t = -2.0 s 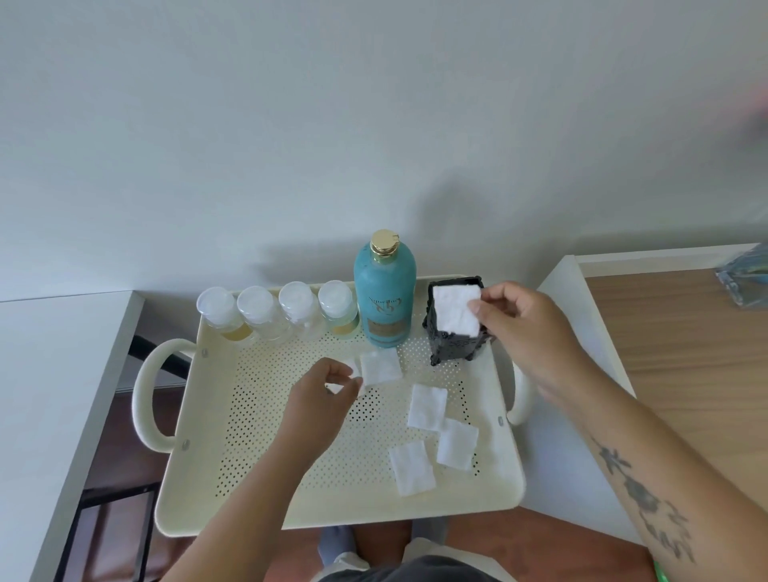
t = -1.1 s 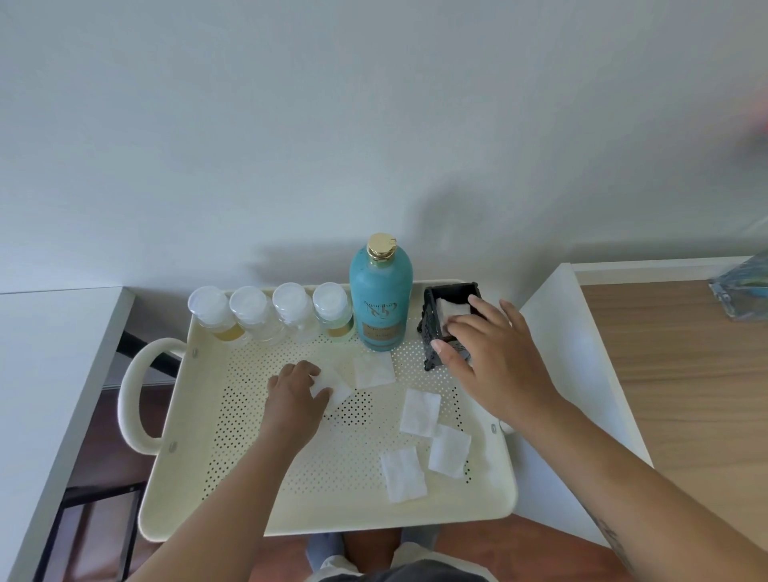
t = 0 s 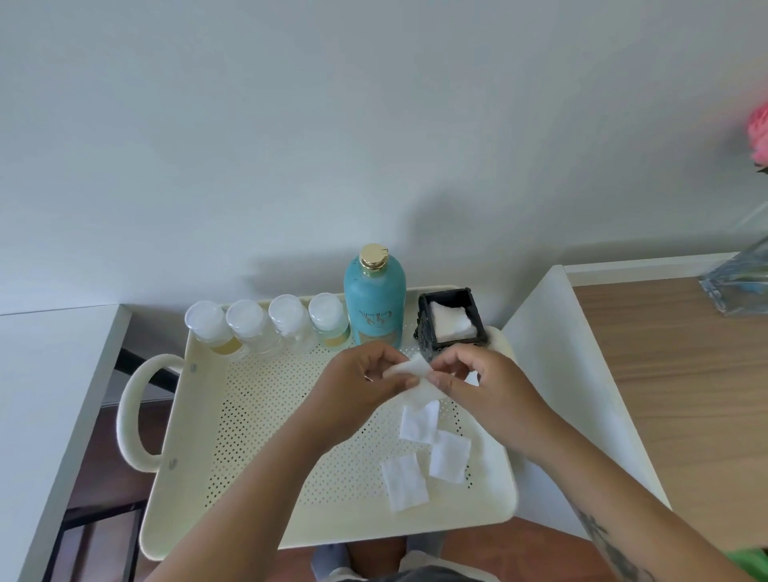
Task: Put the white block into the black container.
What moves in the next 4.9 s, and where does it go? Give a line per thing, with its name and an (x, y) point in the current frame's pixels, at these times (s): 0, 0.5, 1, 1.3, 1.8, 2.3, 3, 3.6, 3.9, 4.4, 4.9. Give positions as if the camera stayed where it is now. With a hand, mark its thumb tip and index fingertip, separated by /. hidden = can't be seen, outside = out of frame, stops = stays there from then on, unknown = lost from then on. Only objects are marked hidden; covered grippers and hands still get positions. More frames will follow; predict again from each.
white square cotton pad: (414, 377) (448, 311) (449, 314) (448, 313) (450, 316) (448, 315) (451, 309) hidden hidden hidden hidden
white square cotton pad: (374, 378) (374, 378) (373, 385) (369, 391) (364, 393) (368, 396) (431, 347) (449, 310) (450, 312) stops
white square cotton pad: (404, 481) (404, 481) (404, 481) (404, 481) (404, 481) (404, 481) (404, 481) (404, 481) (405, 482) (397, 450) (414, 365)
left hand: (419, 378)/(410, 369) (379, 391)/(375, 360) (369, 397)/(367, 385) (365, 396)/(361, 369) (355, 391)/(354, 385) (360, 387)/(358, 387) (418, 352)/(421, 345) (405, 459)/(393, 436) (403, 458)/(398, 448) (389, 436)/(386, 432) (410, 347)/(410, 345)
right hand: (429, 374)/(428, 370) (465, 307)/(465, 307) (448, 339)/(447, 336) (446, 339)/(445, 337) (447, 346)/(447, 334) (446, 348)/(446, 337) (443, 336)/(442, 343) (465, 305)/(470, 296) (451, 344)/(448, 334) (444, 348)/(447, 342) (455, 338)/(452, 330)

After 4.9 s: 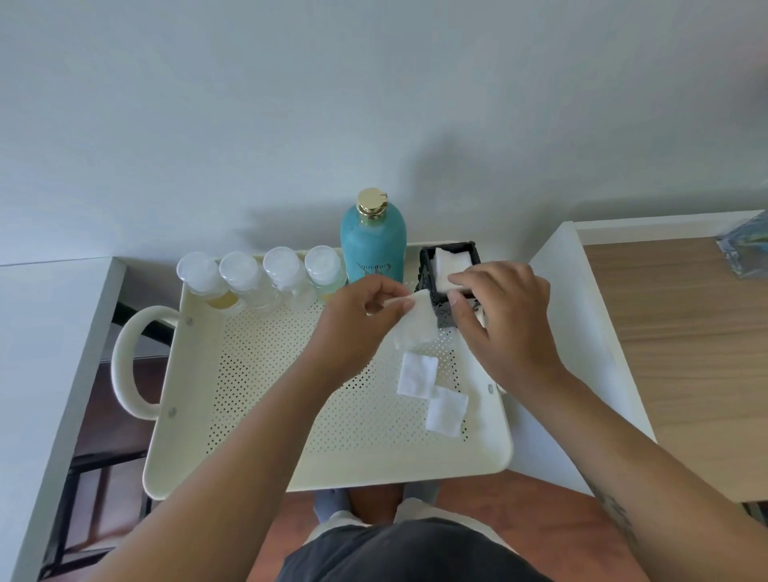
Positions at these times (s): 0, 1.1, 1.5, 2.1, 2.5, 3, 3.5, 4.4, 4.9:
white square cotton pad: (413, 319) (455, 267) (452, 266) (450, 268) (454, 265) hidden hidden hidden hidden
white square cotton pad: (418, 374) (418, 374) (418, 375) (396, 351) (430, 318) (460, 266) (453, 264) stops
left hand: (409, 301)/(409, 298) (407, 360)/(407, 345) (414, 361)/(413, 338) (377, 344)/(375, 346) (408, 304)/(408, 301) (418, 334)/(414, 334) (439, 395)/(433, 371) (419, 390)/(421, 381) (431, 394)/(427, 386)
right hand: (456, 291)/(453, 284) (469, 265)/(478, 242) (457, 295)/(453, 284) (446, 304)/(447, 289) (452, 305)/(454, 291) (476, 251)/(475, 254) (469, 257)/(478, 241) (451, 303)/(451, 287) (451, 303)/(449, 293)

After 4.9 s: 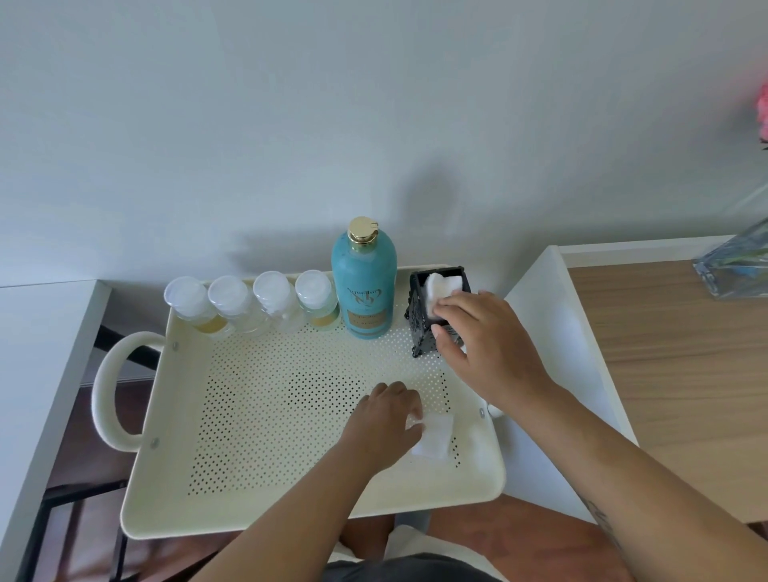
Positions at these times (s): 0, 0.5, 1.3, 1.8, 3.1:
white square cotton pad: (431, 434) (425, 355) (454, 278) (445, 291) (440, 290)
left hand: (423, 418)/(418, 410) (409, 356)/(406, 348) (375, 354)/(373, 348) (319, 403)/(299, 373) (318, 401)/(290, 366)
right hand: (442, 327)/(440, 317) (447, 319)/(443, 303) (467, 272)/(468, 283) (461, 287)/(474, 275) (429, 335)/(436, 311)

